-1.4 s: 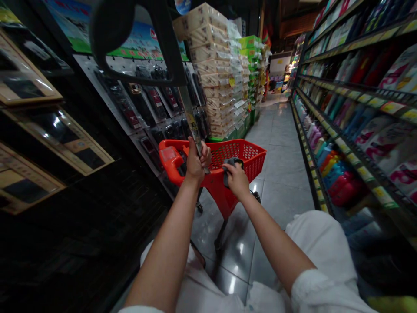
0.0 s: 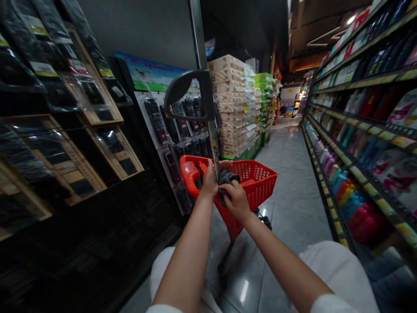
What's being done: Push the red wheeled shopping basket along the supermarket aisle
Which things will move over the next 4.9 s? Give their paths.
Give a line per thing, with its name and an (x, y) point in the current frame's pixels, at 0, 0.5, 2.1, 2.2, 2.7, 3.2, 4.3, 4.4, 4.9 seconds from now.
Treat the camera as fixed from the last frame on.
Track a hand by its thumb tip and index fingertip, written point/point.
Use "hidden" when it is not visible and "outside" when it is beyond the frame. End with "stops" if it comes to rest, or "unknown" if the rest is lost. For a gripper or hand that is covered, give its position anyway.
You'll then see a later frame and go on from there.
red wheeled shopping basket: (241, 185) (237, 191) (233, 192) (233, 192) (231, 192) (233, 192) (233, 172) stops
dark grey cleaning cloth: (227, 183) (218, 152) (177, 114) (189, 120) (207, 110) (209, 166) (234, 187) (242, 186) (247, 190)
left hand: (210, 156)/(226, 161) (214, 159)/(220, 161) (210, 159)/(224, 164) (209, 159)/(224, 164) (210, 160)/(226, 164) (197, 174)/(199, 181) (222, 173)/(222, 184) (224, 173)/(223, 184) (227, 173)/(227, 183)
right hand: (225, 192)/(218, 186) (211, 165)/(206, 164) (185, 139)/(180, 140) (196, 137)/(189, 138) (208, 132)/(193, 120) (214, 178)/(204, 177) (232, 189)/(235, 176) (238, 188)/(240, 176) (242, 190)/(246, 179)

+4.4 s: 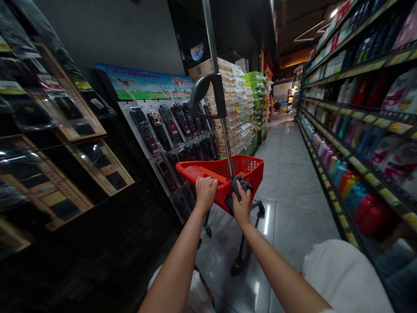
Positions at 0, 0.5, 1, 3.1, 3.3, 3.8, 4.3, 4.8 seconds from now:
dark grey cleaning cloth: (238, 191) (244, 195) (248, 196) (257, 192) (258, 192) (260, 187) (262, 186) (267, 183)
left hand: (217, 180)/(217, 191) (220, 179)/(221, 190) (229, 178)/(231, 189) (224, 170)/(226, 171) (222, 172)/(224, 172) (220, 173)/(222, 173) (221, 171)/(222, 173) (223, 180)/(219, 170)
right hand: (234, 194)/(235, 181) (239, 195)/(242, 183) (241, 198)/(249, 189) (254, 186)/(262, 176) (259, 188)/(261, 177) (258, 180)/(255, 174) (257, 185)/(257, 175) (261, 184)/(261, 174)

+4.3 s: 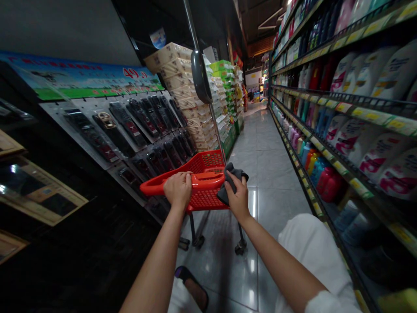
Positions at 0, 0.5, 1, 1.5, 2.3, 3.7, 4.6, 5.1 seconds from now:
dark grey cleaning cloth: (232, 183) (237, 178) (236, 173) (231, 175) (225, 175) (227, 172) (223, 175) (219, 181)
left hand: (189, 174)/(192, 175) (193, 182)/(189, 171) (208, 171)/(203, 172) (208, 169)/(203, 170) (201, 174)/(202, 170) (205, 176)/(207, 167) (208, 179)/(208, 172) (203, 179)/(205, 175)
right hand: (226, 182)/(226, 172) (230, 181)/(229, 170) (231, 176)/(229, 165) (227, 179)/(225, 167) (219, 180)/(217, 169) (221, 176)/(219, 166) (218, 180)/(213, 171) (214, 192)/(209, 178)

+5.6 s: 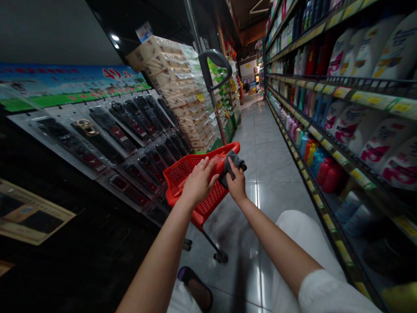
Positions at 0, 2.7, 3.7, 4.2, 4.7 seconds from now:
red wheeled shopping basket: (199, 183) (209, 174) (214, 170) stops
dark grey cleaning cloth: (233, 167) (221, 207) hidden (224, 181) (218, 186)
left hand: (215, 175)/(213, 161) (218, 172)/(223, 160) (220, 177)/(220, 162) (221, 176)/(220, 161) (223, 174)/(222, 160)
right hand: (230, 173)/(229, 158) (218, 208)/(217, 200) unknown

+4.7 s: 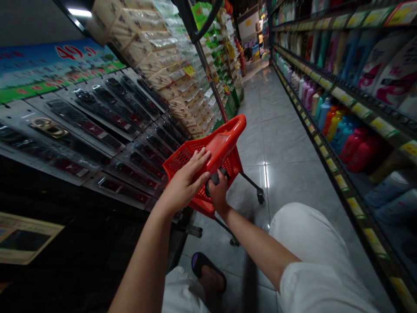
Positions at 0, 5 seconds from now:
dark grey cleaning cloth: (216, 179) (204, 195)
left hand: (214, 175)/(213, 152) (211, 155)/(217, 162)
right hand: (209, 183)/(213, 171) (201, 193)/(204, 179)

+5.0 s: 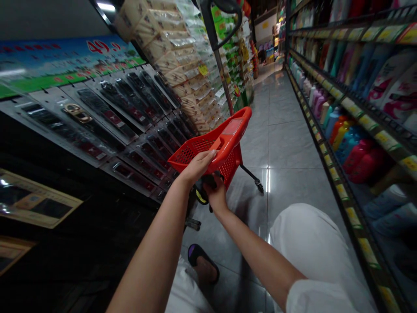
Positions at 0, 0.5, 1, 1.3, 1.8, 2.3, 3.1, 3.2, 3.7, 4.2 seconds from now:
red wheeled shopping basket: (208, 158) (205, 159) (199, 163) (196, 166) (198, 166) (197, 172) (207, 171) (208, 172) (205, 181) (202, 184)
dark grey cleaning cloth: (207, 187) (219, 184) (235, 149) (232, 153) (233, 138) (247, 141) (272, 133) (262, 141) (253, 147) (257, 147)
right hand: (205, 184)/(208, 172) (219, 170)/(220, 166) (233, 163)/(223, 145) (235, 162)/(221, 153) (239, 150)/(225, 146) (250, 153)/(239, 150) (263, 155)/(256, 134) (260, 159)/(248, 143) (254, 163)/(243, 148) (253, 164)/(251, 146)

